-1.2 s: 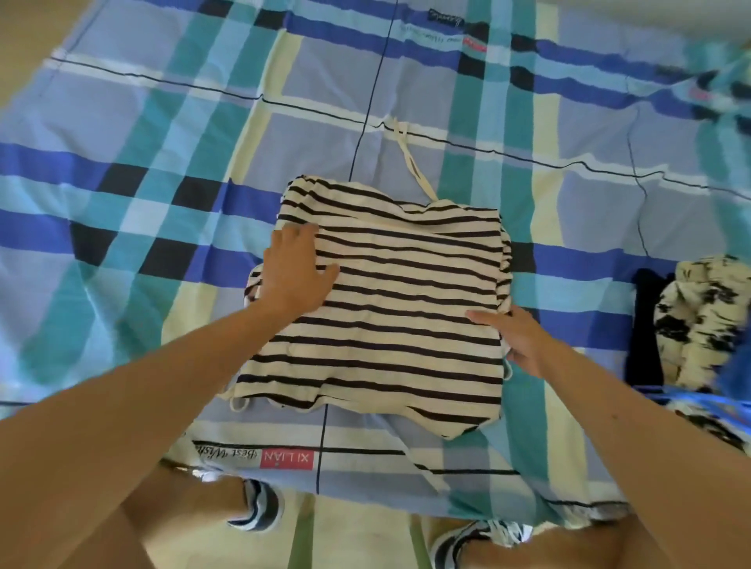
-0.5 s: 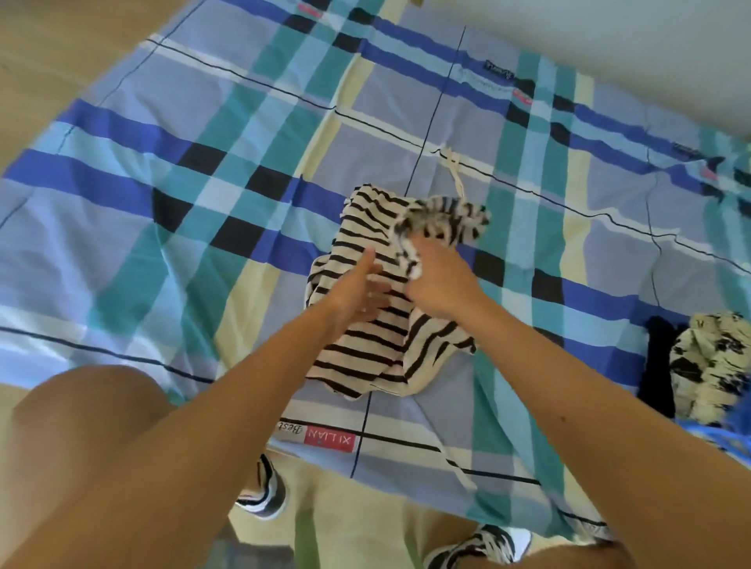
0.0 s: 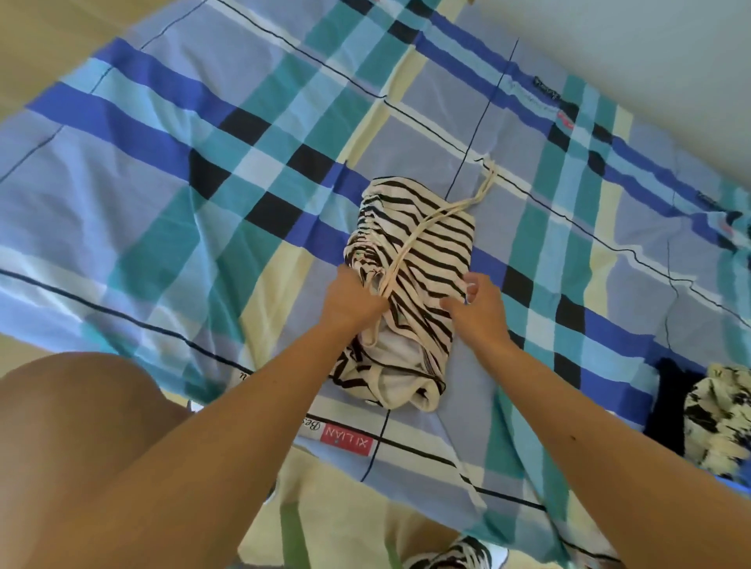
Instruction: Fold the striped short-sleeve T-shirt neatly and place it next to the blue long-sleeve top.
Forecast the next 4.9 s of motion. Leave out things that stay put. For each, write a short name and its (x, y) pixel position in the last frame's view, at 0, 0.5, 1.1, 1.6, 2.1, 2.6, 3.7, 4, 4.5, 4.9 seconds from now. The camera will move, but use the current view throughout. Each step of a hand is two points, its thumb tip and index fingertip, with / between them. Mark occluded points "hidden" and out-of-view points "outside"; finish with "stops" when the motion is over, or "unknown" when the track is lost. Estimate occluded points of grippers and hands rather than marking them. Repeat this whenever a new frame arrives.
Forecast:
cream top with black stripes: (408, 293) (412, 308) (430, 359) (429, 356) (431, 346) (429, 354) (440, 345) (430, 351) (428, 349) (432, 366)
left hand: (386, 298)/(359, 278) (393, 324)/(358, 292) (409, 401)/(373, 384) (427, 357)/(374, 331) (424, 364)/(381, 335) (408, 360)/(389, 343) (428, 350)/(423, 343) (412, 335)/(389, 339) (409, 345)/(382, 328) (393, 341)/(382, 337)
right hand: (439, 296)/(462, 277) (432, 348)/(440, 334) (467, 427)/(475, 417) (463, 249)/(468, 256) (486, 188)/(476, 189) (493, 404)/(479, 355) (466, 354)/(457, 351) (458, 367)/(454, 378) (451, 363)/(469, 346) (467, 387)/(480, 373)

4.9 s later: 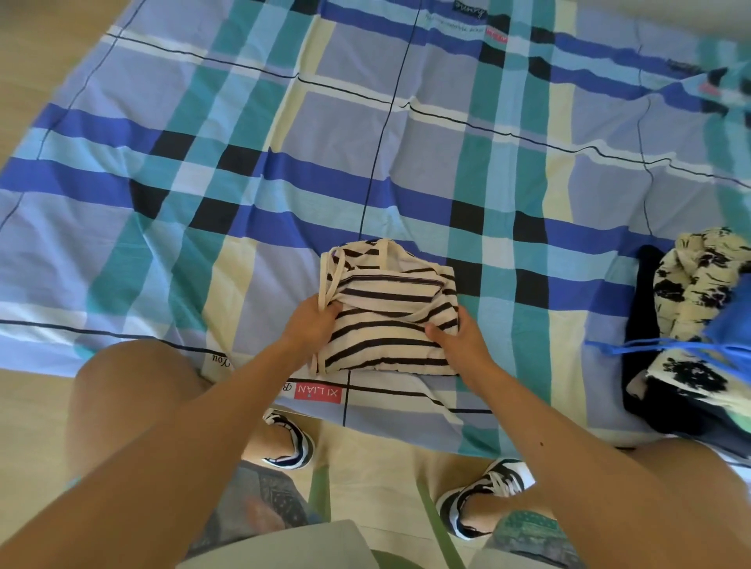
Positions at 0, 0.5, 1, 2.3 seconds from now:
cream top with black stripes: (387, 311) (410, 303) outside outside
left hand: (341, 296)/(338, 297) (387, 283)/(366, 280) outside/(703, 171) outside
right hand: (423, 322)/(437, 306) (448, 294)/(477, 254) outside outside

